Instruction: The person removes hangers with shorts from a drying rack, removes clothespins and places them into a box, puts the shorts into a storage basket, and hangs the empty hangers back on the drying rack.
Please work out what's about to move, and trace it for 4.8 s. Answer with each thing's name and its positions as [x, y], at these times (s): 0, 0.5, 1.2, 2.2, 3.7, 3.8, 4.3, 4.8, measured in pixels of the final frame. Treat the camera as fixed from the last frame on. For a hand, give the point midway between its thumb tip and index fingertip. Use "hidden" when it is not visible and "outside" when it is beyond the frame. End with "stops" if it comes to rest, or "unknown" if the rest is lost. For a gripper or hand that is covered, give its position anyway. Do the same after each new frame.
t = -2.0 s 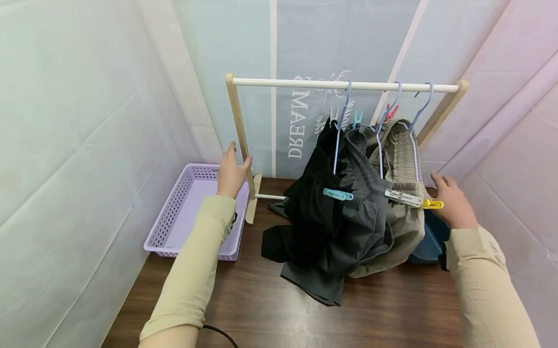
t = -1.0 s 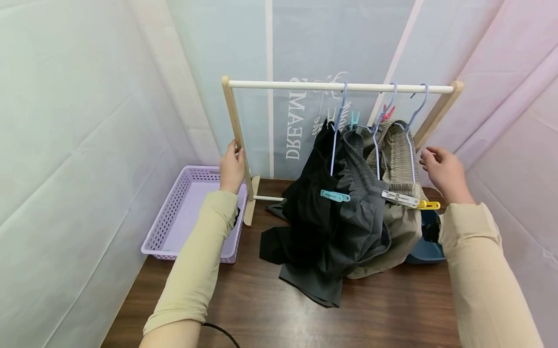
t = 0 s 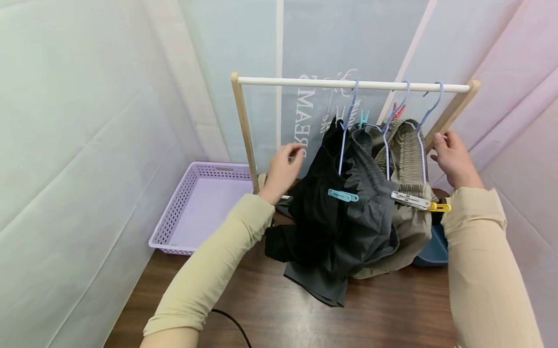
black shorts: [314, 209] [314, 209] [314, 209] [315, 215] [311, 211] [310, 211] [305, 201] [293, 196]
blue wire hanger: [346, 125] [346, 125] [345, 126] [345, 126] [331, 115] [328, 117] [305, 134] [273, 142]
gray clothespin: [339, 114] [339, 114] [339, 114] [339, 114] [338, 102] [336, 101] [329, 109] [306, 115]
teal clothespin: [343, 195] [343, 195] [343, 195] [339, 194] [316, 192] [311, 192] [281, 202] [249, 204]
left hand: [308, 147] [343, 156] [346, 156] [346, 152] [333, 143] [329, 144] [305, 156] [271, 160]

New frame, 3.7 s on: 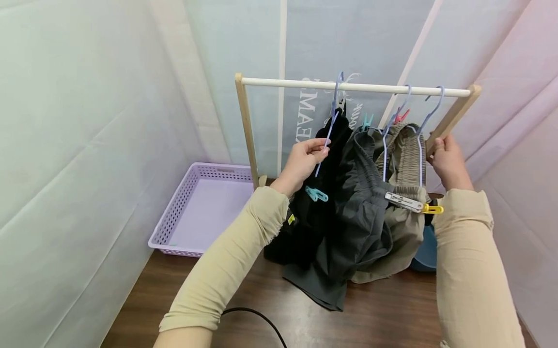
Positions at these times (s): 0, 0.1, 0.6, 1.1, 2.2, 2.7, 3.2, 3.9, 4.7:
black shorts: [312, 213] [310, 213] [306, 202] [293, 198] [283, 199] [281, 197] [277, 189] [261, 183] [239, 180]
blue wire hanger: [333, 117] [330, 119] [306, 136] [275, 144] [245, 151] [252, 144] [246, 133] [234, 130] [173, 139]
gray clothespin: [340, 104] [338, 103] [331, 111] [308, 117] [284, 123] [293, 120] [292, 111] [294, 112] [233, 107]
teal clothespin: [316, 194] [312, 194] [281, 203] [250, 205] hidden hidden hidden [180, 170] [136, 181]
left hand: [334, 145] [330, 145] [306, 158] [272, 162] [250, 153] [257, 145] [250, 132] [240, 127] [175, 133]

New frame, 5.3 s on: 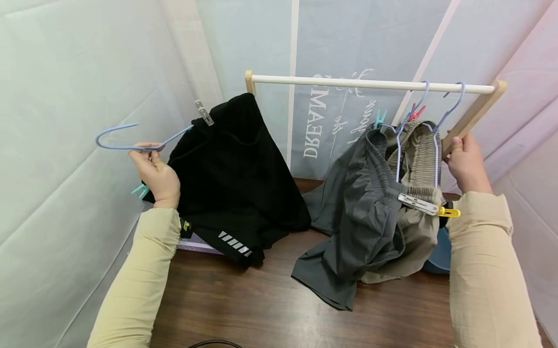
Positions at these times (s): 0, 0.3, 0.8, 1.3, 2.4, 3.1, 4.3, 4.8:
black shorts: [234, 180] [224, 177] [222, 177] [220, 170] [222, 174] [227, 199] [227, 208] [228, 208]
blue wire hanger: [155, 148] [146, 152] [169, 129] [172, 110] [195, 127] [191, 161] [188, 169] [184, 171]
gray clothespin: [204, 113] [187, 109] [205, 88] [207, 68] [223, 88] [227, 137] [232, 154] [231, 157]
teal clothespin: [141, 190] [139, 199] [140, 187] [140, 174] [146, 176] [155, 212] [153, 222] [151, 224]
left hand: [150, 145] [142, 149] [165, 126] [169, 109] [190, 129] [192, 159] [189, 165] [184, 166]

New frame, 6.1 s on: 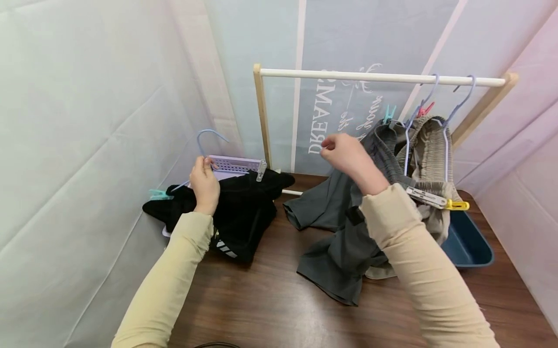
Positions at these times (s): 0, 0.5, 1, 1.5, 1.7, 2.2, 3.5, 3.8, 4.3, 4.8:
black shorts: hidden [239, 206] [239, 207] [242, 208] [238, 209] [231, 201] [231, 174] [233, 172] [234, 184] [235, 194]
blue wire hanger: hidden [218, 162] [222, 160] [227, 160] [229, 164] [241, 153] [262, 123] [262, 125] [258, 135] [259, 148]
gray clothespin: hidden [268, 175] [271, 177] [273, 181] [275, 183] [283, 180] [293, 166] [292, 168] [291, 173] [294, 179]
teal clothespin: hidden [166, 182] [169, 178] [176, 175] [182, 175] [187, 152] [193, 104] [192, 106] [189, 126] [195, 148]

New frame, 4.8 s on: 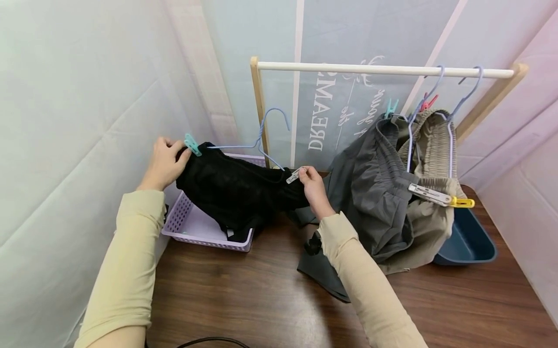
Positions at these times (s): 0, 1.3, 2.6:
blue wire hanger: [258, 145] [239, 155] [243, 165]
gray clothespin: [294, 176] [287, 176] [322, 137]
teal clothespin: [192, 145] [174, 158] [183, 162]
left hand: [187, 149] [168, 164] [174, 163]
right hand: [303, 169] [299, 170] [338, 126]

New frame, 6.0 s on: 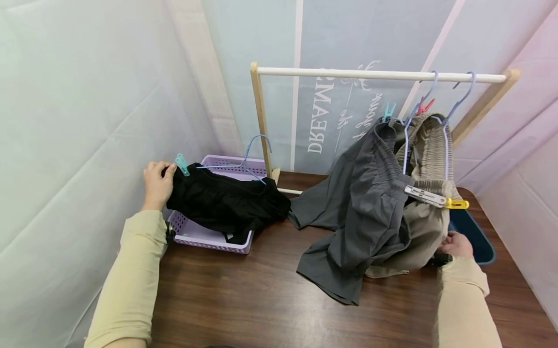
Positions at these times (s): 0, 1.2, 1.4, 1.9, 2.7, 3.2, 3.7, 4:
black shorts: [228, 203] [229, 201] [229, 202] [233, 200] [239, 198] [238, 202] stops
blue wire hanger: [242, 166] [246, 166] [249, 167] [264, 170] [289, 164] [289, 176] stops
teal clothespin: [182, 164] [185, 164] [188, 162] [204, 157] [221, 155] [230, 157] [235, 159] [237, 161]
left hand: [174, 166] [177, 165] [180, 163] [196, 156] [213, 154] [222, 157] [227, 158] [228, 158]

